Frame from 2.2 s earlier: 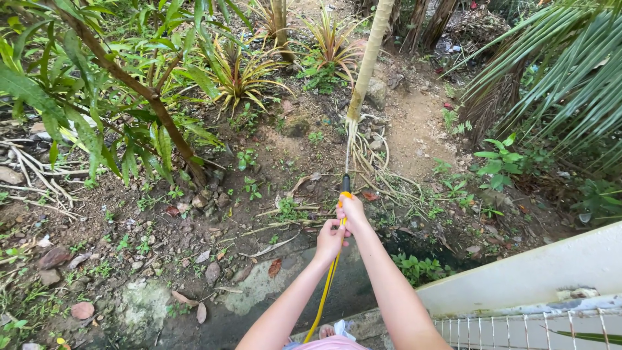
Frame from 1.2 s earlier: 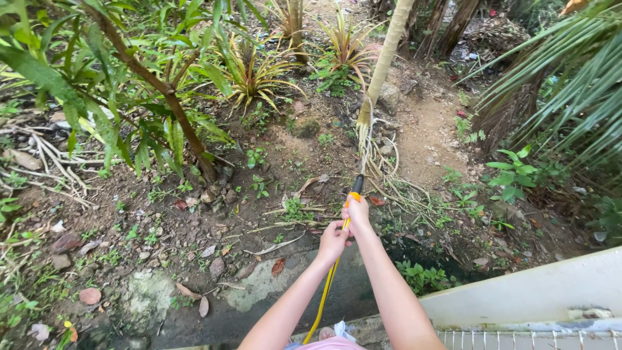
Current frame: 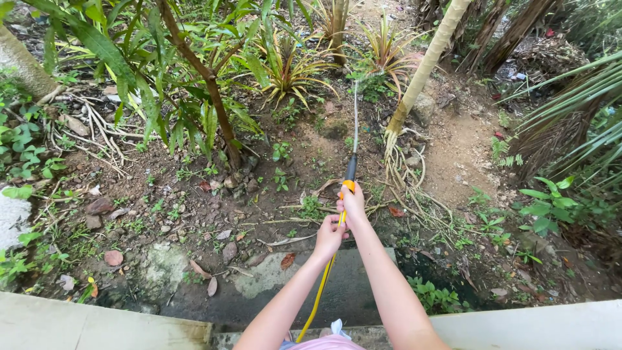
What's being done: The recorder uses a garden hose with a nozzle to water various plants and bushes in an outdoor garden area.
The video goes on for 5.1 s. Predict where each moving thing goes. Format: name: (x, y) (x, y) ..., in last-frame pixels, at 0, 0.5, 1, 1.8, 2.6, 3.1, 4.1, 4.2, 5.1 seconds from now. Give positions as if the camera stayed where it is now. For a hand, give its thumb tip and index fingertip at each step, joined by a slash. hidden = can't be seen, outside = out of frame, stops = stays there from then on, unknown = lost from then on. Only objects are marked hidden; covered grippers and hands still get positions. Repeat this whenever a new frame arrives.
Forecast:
yellow garden hose with orange and black nozzle: (348, 186) (333, 185) (321, 195) (304, 211) (295, 206) (276, 219) (267, 227) (268, 226) (261, 221)
left hand: (343, 222)/(342, 219) (338, 225)/(335, 220) (326, 234)/(325, 228) (275, 266)/(276, 269) (239, 278)/(240, 279) (271, 222)/(273, 220) (291, 297)/(287, 295) (291, 296)/(287, 294) (297, 285)/(293, 281)
right hand: (342, 185)/(344, 182) (329, 187)/(332, 178) (317, 194)/(316, 192) (300, 210)/(300, 212) (291, 207)/(291, 206) (271, 223)/(271, 225) (266, 221)/(266, 226) (265, 221)/(266, 227) (259, 224)/(259, 225)

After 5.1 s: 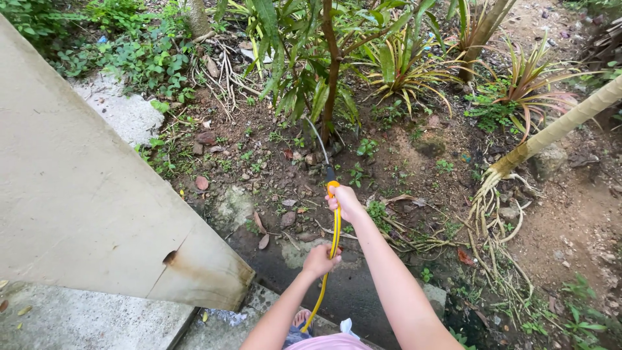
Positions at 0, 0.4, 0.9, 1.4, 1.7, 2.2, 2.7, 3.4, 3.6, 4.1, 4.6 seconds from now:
yellow garden hose with orange and black nozzle: (332, 187) (342, 190) (336, 185) (333, 155) (332, 155) (334, 155) (336, 155) (336, 155) (338, 155) (337, 151) (334, 143)
left hand: (340, 258)/(337, 253) (351, 243)/(350, 243) (340, 222)/(346, 229) (332, 197)/(341, 205) (331, 196)/(340, 204) (333, 195)/(342, 204) (335, 195)/(343, 205) (337, 195)/(345, 204) (337, 195)/(345, 204) (337, 193)/(345, 202) (334, 186)/(343, 195)
right hand: (330, 188)/(329, 190) (338, 188)/(338, 193) (333, 185)/(331, 190) (330, 156)/(328, 156) (329, 153)/(327, 156) (331, 154)/(328, 158) (333, 155)/(330, 159) (334, 155)/(330, 158) (336, 154)/(333, 159) (335, 152)/(331, 154) (331, 144)/(328, 144)

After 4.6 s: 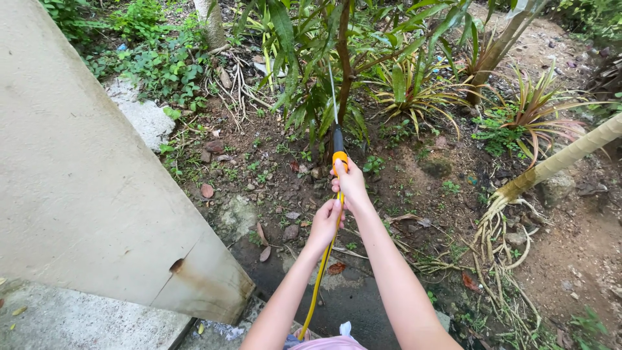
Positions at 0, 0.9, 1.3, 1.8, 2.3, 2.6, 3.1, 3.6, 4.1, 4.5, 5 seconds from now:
yellow garden hose with orange and black nozzle: (340, 158) (340, 158) (339, 158) (339, 157) (341, 158) (338, 160) (327, 158) (315, 156) stops
left hand: (339, 201)/(347, 210) (338, 200)/(347, 209) (338, 200)/(346, 209) (338, 200)/(346, 209) (337, 201)/(345, 209) (336, 202)/(344, 211) (330, 202)/(339, 210) (322, 200)/(332, 206) (317, 200)/(326, 207) stops
right hand: (337, 160)/(335, 159) (337, 159)/(335, 158) (337, 159)/(335, 158) (337, 160)/(335, 156) (338, 160)/(335, 158) (336, 161)/(334, 159) (326, 161)/(324, 160) (314, 159)/(311, 155) (307, 160)/(305, 157) stops

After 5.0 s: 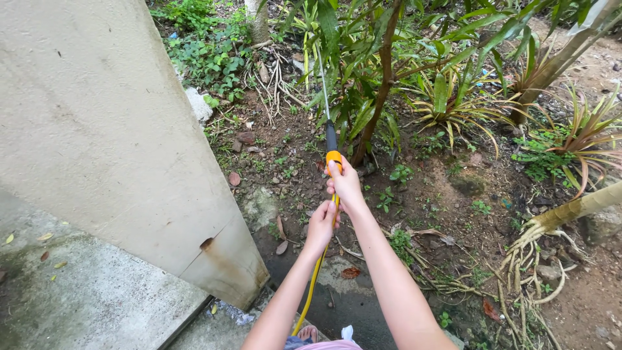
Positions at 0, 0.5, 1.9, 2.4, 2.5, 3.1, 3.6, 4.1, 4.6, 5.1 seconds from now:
yellow garden hose with orange and black nozzle: (333, 157) (332, 156) (329, 154) (328, 155) (329, 155) (327, 157) (325, 157) (319, 157) (301, 162) (296, 166)
left hand: (333, 203)/(342, 210) (331, 202)/(340, 210) (328, 200)/(337, 208) (327, 200)/(336, 209) (327, 201)/(336, 209) (325, 202)/(333, 211) (324, 203)/(332, 212) (320, 203)/(329, 212) (310, 206)/(319, 213) (306, 208)/(315, 214)
right hand: (331, 162)/(330, 156) (328, 161)/(332, 151) (324, 160)/(325, 150) (324, 160)/(327, 150) (324, 161)/(328, 150) (322, 162)/(324, 153) (321, 162)/(324, 153) (315, 163)/(318, 153) (298, 167)/(300, 155) (293, 170)/(292, 163)

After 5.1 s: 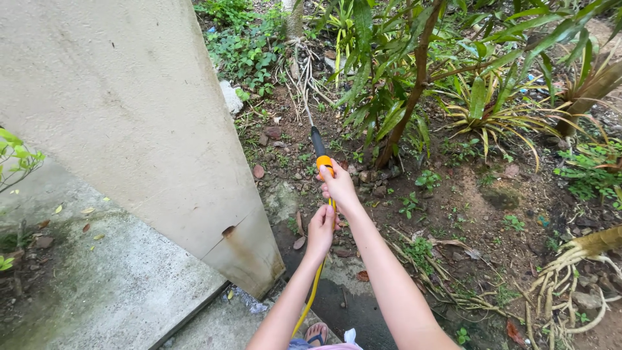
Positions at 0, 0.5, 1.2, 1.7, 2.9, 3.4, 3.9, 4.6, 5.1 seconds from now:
yellow garden hose with orange and black nozzle: (325, 163) (325, 163) (327, 163) (331, 161) (293, 155) (288, 155) stops
left hand: (331, 206)/(339, 214) (331, 206)/(338, 215) (328, 205)/(335, 211) (333, 207)/(338, 207) (309, 205)/(310, 198) (304, 204)/(306, 197) stops
right hand: (322, 167)/(322, 160) (321, 167)/(322, 160) (323, 165)/(324, 160) (327, 163)/(330, 157) (292, 164)/(298, 144) (287, 164)/(293, 144) stops

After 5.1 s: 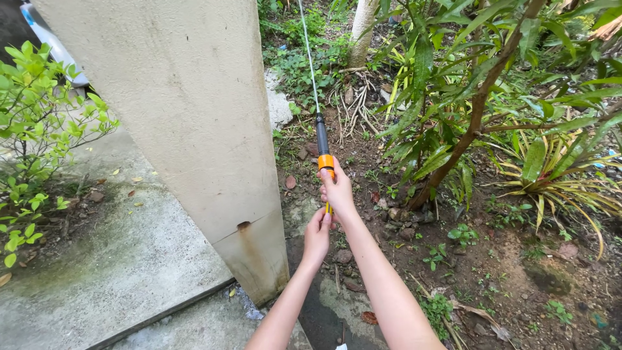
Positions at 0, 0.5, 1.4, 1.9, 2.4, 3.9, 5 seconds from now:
yellow garden hose with orange and black nozzle: (326, 163) (332, 163) (336, 164) (337, 164) (324, 166) (389, 201) (399, 185)
left hand: (329, 215)/(333, 209) (330, 215)/(334, 209) (329, 214)/(333, 208) (329, 215)/(333, 208) (330, 217)/(334, 210) (386, 250)/(389, 247) (387, 226)/(391, 225)
right hand: (322, 171)/(332, 154) (326, 170)/(338, 154) (329, 171)/(345, 155) (329, 171)/(347, 156) (320, 173)/(332, 156) (385, 205)/(388, 195) (393, 190)/(406, 181)

